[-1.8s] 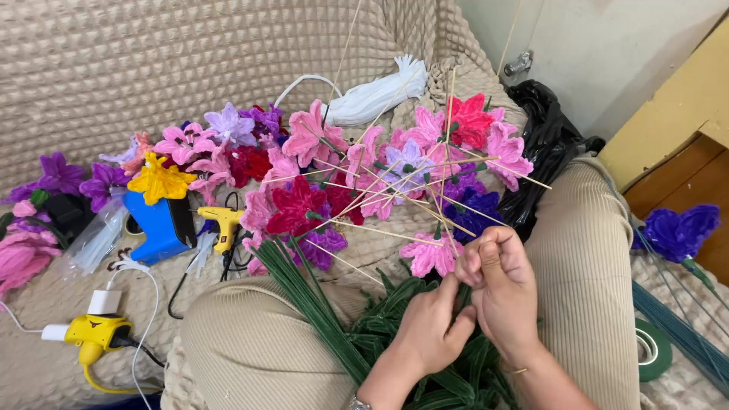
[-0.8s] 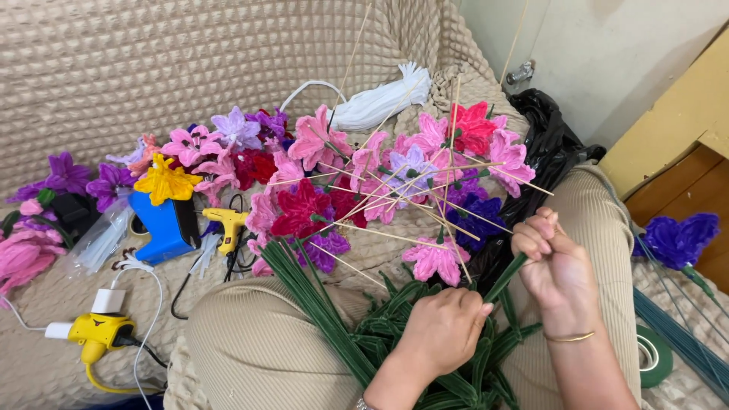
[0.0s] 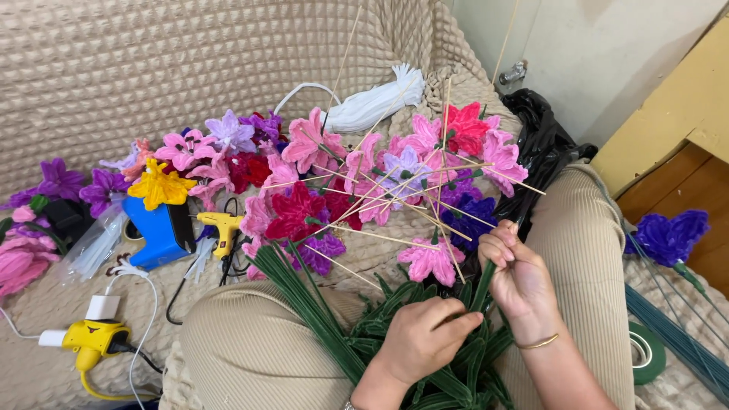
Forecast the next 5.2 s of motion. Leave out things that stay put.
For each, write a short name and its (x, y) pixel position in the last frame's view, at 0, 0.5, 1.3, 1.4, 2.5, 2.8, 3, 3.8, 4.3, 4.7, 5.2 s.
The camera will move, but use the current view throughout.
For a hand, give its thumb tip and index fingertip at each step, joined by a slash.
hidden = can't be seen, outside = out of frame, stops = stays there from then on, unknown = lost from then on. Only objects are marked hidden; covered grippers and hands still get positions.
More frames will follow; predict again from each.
green pipe cleaner strands: (483, 289) (485, 297) (449, 283) (412, 266) (393, 283) (398, 283) (397, 288) (400, 283) (408, 284) (400, 268) (406, 279)
left hand: (470, 318)/(477, 316) (478, 325)/(482, 323) (433, 299)/(423, 297) (381, 269)/(371, 263) (385, 266)/(372, 255) (392, 273)/(384, 256) (389, 277)/(384, 264) (392, 277)/(388, 268) (407, 291)/(405, 280) (405, 288)/(396, 283) (412, 298)/(400, 286)
right hand: (504, 230)/(515, 230) (493, 237)/(508, 235) (468, 244)/(465, 247) (460, 248)/(456, 257) (413, 297)/(402, 291) (406, 304)/(407, 295) (402, 310)/(401, 304) (405, 297)/(398, 303) (410, 290)/(398, 287) (402, 305)/(398, 272) (402, 292)/(399, 283)

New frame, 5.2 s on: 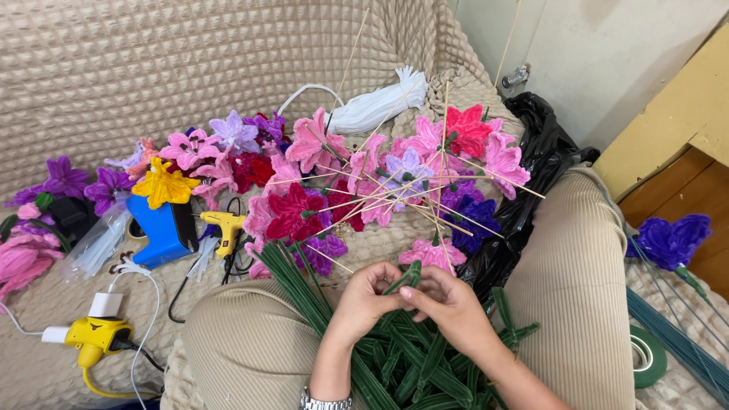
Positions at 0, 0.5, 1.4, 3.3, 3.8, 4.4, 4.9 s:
green pipe cleaner strands: (408, 280) (414, 280) (417, 288) (443, 267) (376, 332) (408, 266) (384, 295)
left hand: (414, 299)/(402, 287) (416, 294)/(409, 291) (404, 298)/(407, 308) (317, 251)/(329, 280) (287, 245)/(299, 271) (257, 269)/(294, 268) (357, 270)/(355, 298)
right hand: (404, 293)/(401, 284) (415, 290)/(400, 287) (427, 296)/(437, 312) (580, 279)/(576, 281) outside (497, 372)/(492, 379) (473, 357)/(468, 369)

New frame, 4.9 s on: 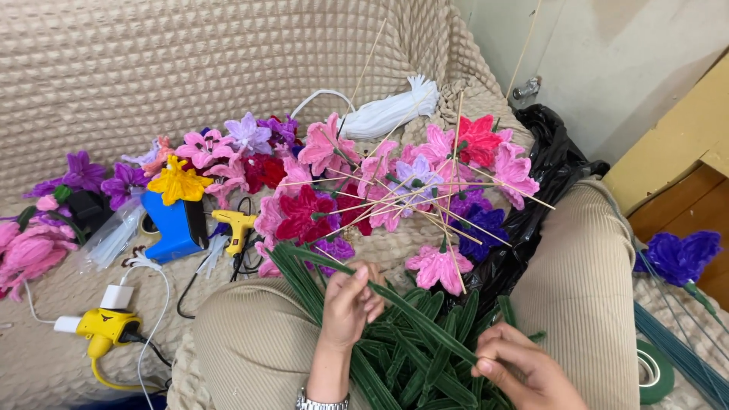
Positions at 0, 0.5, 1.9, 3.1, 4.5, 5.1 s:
green pipe cleaner strands: (393, 298) (384, 286) (441, 307) (479, 352) (436, 328) (435, 326)
left hand: (368, 272)/(365, 300) (402, 281)/(395, 305) (430, 307)/(437, 299) (464, 362)/(461, 364) (445, 342)/(447, 324) (444, 336)/(440, 325)
right hand: (479, 363)/(474, 376) (408, 315)/(406, 286) (450, 309)/(446, 310) (459, 355)/(465, 359) (469, 322)/(461, 299) (466, 329)/(444, 321)

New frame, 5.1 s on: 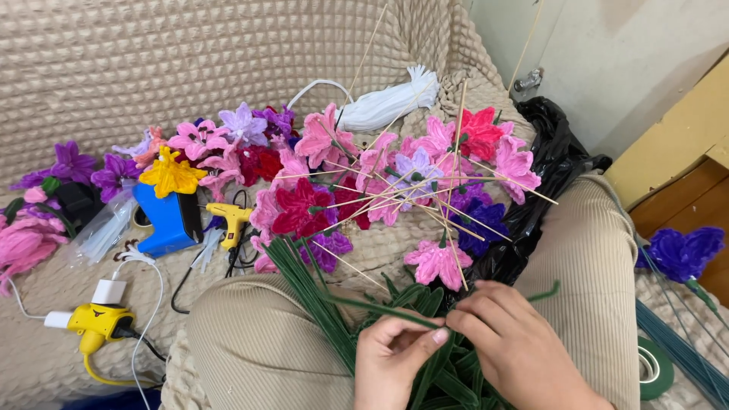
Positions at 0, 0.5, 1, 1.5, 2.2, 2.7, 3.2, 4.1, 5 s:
green pipe cleaner strands: (439, 325) (424, 335) (421, 311) (443, 335) (441, 345) (418, 340) (426, 361) (410, 356) (407, 355)
left hand: (448, 334)/(443, 323) (441, 325)/(433, 326) (414, 318)/(414, 315) (433, 334)/(429, 319) (440, 324)/(437, 333) (404, 309)/(402, 331) (417, 338)/(416, 359) (419, 328)/(396, 365) (421, 330)/(392, 362)
right hand: (471, 327)/(448, 319) (437, 351)/(425, 343) (448, 333)/(429, 339) (462, 342)/(442, 344) (431, 360)/(424, 353) (432, 367)/(432, 390) unknown

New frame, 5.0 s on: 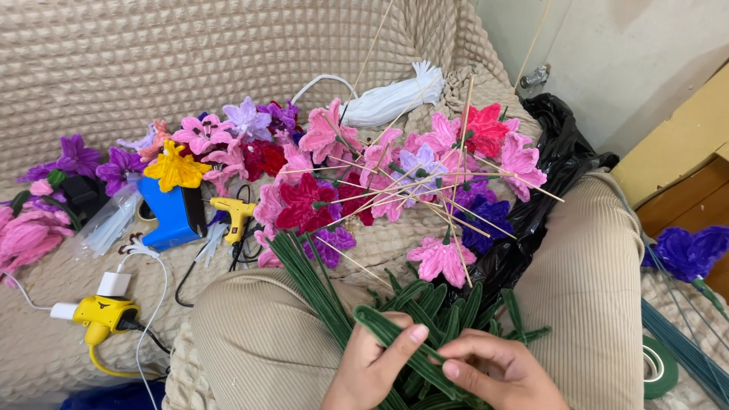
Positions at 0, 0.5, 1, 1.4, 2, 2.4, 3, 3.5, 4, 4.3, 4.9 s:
green pipe cleaner strands: (410, 351) (411, 349) (401, 349) (397, 345) (412, 355) (407, 343) (400, 307) (421, 316) (420, 286) (413, 286) (402, 285)
left hand: (425, 326)/(395, 358) (446, 344)/(427, 376) (401, 313)/(383, 352) (442, 359)/(404, 377) (404, 311)/(405, 350) (397, 305)/(403, 340) (448, 309)/(443, 344) (455, 314)/(433, 339) (464, 310)/(437, 328) (458, 304)/(437, 338) (445, 297)/(417, 319)
right hand: (449, 368)/(435, 354) (433, 366)/(412, 391) (439, 395)/(429, 367) (442, 381)/(446, 409) (415, 391)/(419, 350) (437, 359)/(435, 377) (442, 333)/(418, 313) (447, 335)/(475, 360) (454, 330)/(458, 354) (453, 326)/(447, 349) (451, 329)/(452, 321)

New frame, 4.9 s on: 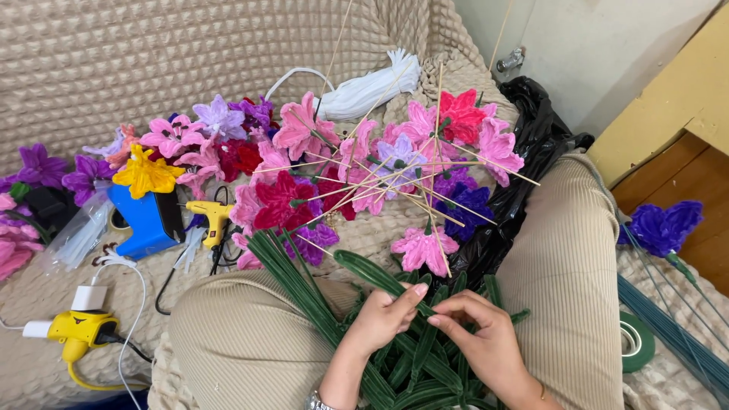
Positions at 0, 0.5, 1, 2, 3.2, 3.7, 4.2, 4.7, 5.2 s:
green pipe cleaner strands: (382, 279) (386, 285) (380, 287) (388, 291) (393, 290) (384, 286) (381, 277) (389, 284) (394, 298)
left hand: (425, 288)/(398, 312) (433, 305)/(414, 325) (424, 291)/(411, 316) (429, 291)/(415, 319) (430, 294)/(421, 320) (422, 288)/(408, 318) (418, 279)/(405, 311) (422, 284)/(413, 314) (431, 297)/(432, 322)
right hand: (431, 320)/(432, 313) (441, 307)/(443, 311) (428, 321)/(429, 306) (433, 317)/(429, 301) (420, 321)/(430, 327) (427, 322)/(426, 309) (419, 333)/(412, 323) (422, 313)/(425, 303) (431, 316)/(424, 316)

